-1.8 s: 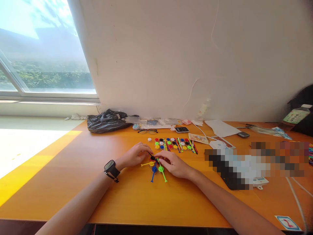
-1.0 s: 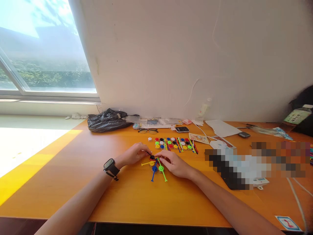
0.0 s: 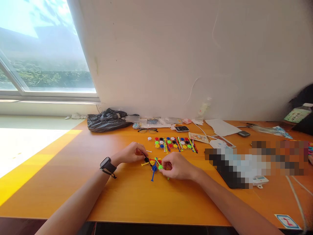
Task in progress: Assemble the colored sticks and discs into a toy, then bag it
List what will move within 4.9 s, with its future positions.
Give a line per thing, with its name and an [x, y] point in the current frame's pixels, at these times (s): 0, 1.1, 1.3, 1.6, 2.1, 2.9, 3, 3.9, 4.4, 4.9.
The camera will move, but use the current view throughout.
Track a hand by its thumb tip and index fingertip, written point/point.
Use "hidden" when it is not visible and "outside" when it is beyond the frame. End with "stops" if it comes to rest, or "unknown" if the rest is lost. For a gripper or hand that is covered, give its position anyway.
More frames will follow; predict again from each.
white plastic stick: [149, 151] [149, 151] [149, 151] [147, 151] [146, 151] [152, 137] [157, 125] [155, 120] [158, 118] [157, 119]
white plastic disc: [150, 138] [150, 138] [150, 138] [150, 138] [150, 138] [150, 138] [150, 138] [163, 120] [160, 118] [159, 119]
left hand: [147, 158]/[150, 159] [149, 157]/[151, 156] [150, 156]/[152, 155] [148, 155]/[152, 153] [142, 148]/[141, 150] [150, 138]/[149, 139] [155, 131]/[153, 133] [157, 127]/[155, 124] [160, 122]/[160, 117] [160, 121]/[159, 119]
right hand: [163, 171]/[168, 173] [162, 169]/[167, 172] [162, 169]/[167, 171] [161, 163]/[165, 166] [162, 157]/[162, 159] [162, 139]/[159, 134] [160, 130]/[157, 128] [165, 124]/[165, 127] [161, 119]/[161, 124] [161, 120]/[160, 124]

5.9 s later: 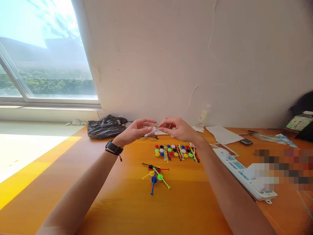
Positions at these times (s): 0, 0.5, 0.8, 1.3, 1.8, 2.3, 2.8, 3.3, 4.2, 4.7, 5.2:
white plastic stick: [155, 128] [148, 120] [149, 122] [153, 128] [154, 139] [157, 160] [156, 164] stops
white plastic disc: [154, 129] [147, 122] [148, 124] [153, 128] [154, 140] [156, 158] [157, 164] stops
clear plastic bag: [130, 125] [130, 125] [130, 125] [130, 125] [130, 125] [130, 125] [130, 125] [130, 125] [135, 126] [151, 131] [154, 131]
left hand: [153, 129]/[156, 126] [146, 122]/[146, 121] [148, 124]/[148, 122] [153, 129]/[152, 128] [157, 143]/[158, 143] [151, 153]/[149, 156] [147, 156]/[145, 157] [148, 155]/[143, 157] [130, 127]/[131, 127] [148, 129]/[149, 120] [150, 131]/[146, 129]
right hand: [160, 128]/[158, 128] [157, 122]/[161, 140] [154, 125]/[156, 128] [153, 129]/[154, 127] [154, 142]/[151, 137] [155, 157]/[157, 159] [153, 166]/[158, 166] [152, 161]/[157, 161] [162, 137]/[164, 139] [159, 134]/[156, 127] [159, 137]/[160, 137]

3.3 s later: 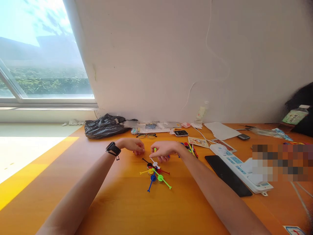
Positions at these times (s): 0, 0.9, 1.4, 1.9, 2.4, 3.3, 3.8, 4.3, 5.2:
clear plastic bag: [131, 124] [132, 125] [147, 128] [150, 129] [151, 129] [151, 129] [153, 128] [152, 134] [155, 131]
left hand: [146, 154]/[142, 155] [128, 126]/[129, 125] [145, 127]/[146, 117] [147, 129]/[143, 127] [148, 133]/[147, 134] [143, 132]/[150, 135] [149, 125]/[147, 129] [149, 119]/[148, 125] [153, 127]/[150, 124]
right hand: [151, 159]/[156, 159] [160, 135]/[162, 136] [157, 132]/[154, 124] [157, 135]/[158, 135] [157, 134]/[157, 135] [160, 127]/[146, 124] [154, 146]/[152, 113] [154, 143]/[146, 121] [163, 133]/[149, 126]

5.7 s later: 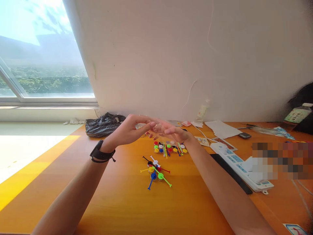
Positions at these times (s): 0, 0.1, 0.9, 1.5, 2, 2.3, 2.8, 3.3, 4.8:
clear plastic bag: [161, 133] [163, 137] [155, 126] [150, 124] [149, 128] [155, 123] [156, 125] [158, 123] [144, 124]
left hand: [156, 125]/[159, 130] [156, 125]/[156, 133] [156, 125]/[151, 108] [157, 129]/[154, 114] unknown
right hand: [164, 134]/[147, 123] [163, 137]/[147, 121] [156, 131]/[154, 107] [156, 129]/[161, 100] [159, 127]/[156, 119] [163, 120]/[164, 121] [164, 118]/[165, 119] [169, 118]/[171, 118] [149, 160]/[150, 156]

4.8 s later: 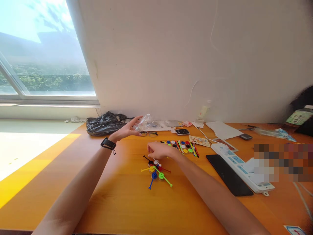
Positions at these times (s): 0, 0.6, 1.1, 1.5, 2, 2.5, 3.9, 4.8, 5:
white plastic stick: [156, 162] [157, 159] [163, 123] [149, 135] [138, 147] [134, 142] [137, 140] [134, 140] [133, 140]
white plastic disc: [156, 162] [157, 159] [162, 123] [149, 135] [135, 150] [132, 143] [136, 141] [133, 142] [131, 141]
clear plastic bag: [145, 123] [146, 122] [145, 135] [143, 139] [142, 138] [140, 136] [140, 134] [138, 132] [136, 130]
left hand: [141, 134]/[144, 117] [145, 135]/[144, 118] [143, 150]/[138, 131] [144, 153]/[138, 131] [142, 151]/[137, 131] [140, 147]/[129, 129] [138, 142]/[129, 125] [139, 141]/[133, 141] [137, 139]/[132, 136]
right hand: [150, 159]/[150, 156] [152, 155]/[148, 152] [170, 118]/[170, 117] [158, 130]/[155, 131] [156, 130]/[151, 136] [151, 132]/[148, 124] [148, 128]/[149, 131] [144, 133]/[150, 124] [146, 127]/[156, 118]

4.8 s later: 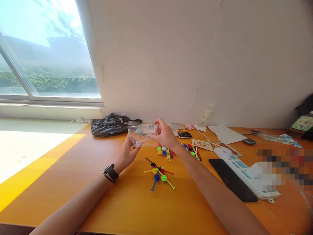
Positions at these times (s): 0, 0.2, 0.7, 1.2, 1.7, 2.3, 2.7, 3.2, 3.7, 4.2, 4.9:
black stick with black disc: [153, 164] [153, 164] [153, 164] [153, 164] [153, 164] [153, 164] [153, 164] [153, 164] [154, 165] [154, 160] [146, 135]
left hand: [142, 143]/[136, 143] [141, 141]/[136, 138] [140, 141]/[135, 134] [140, 141]/[134, 135] [141, 142]/[132, 137] [142, 141]/[134, 140] [142, 143]/[123, 125] [140, 147]/[136, 132] [139, 145]/[130, 135] [141, 146]/[131, 137] [145, 149]/[135, 138]
right hand: [148, 135]/[154, 126] [150, 129]/[161, 120] [150, 136]/[144, 137] [152, 137]/[145, 141] [153, 137]/[143, 142] [150, 135]/[146, 137] [150, 133]/[148, 133] [153, 135]/[155, 130] [148, 160]/[148, 157] [151, 154]/[148, 153] [150, 127]/[149, 128]

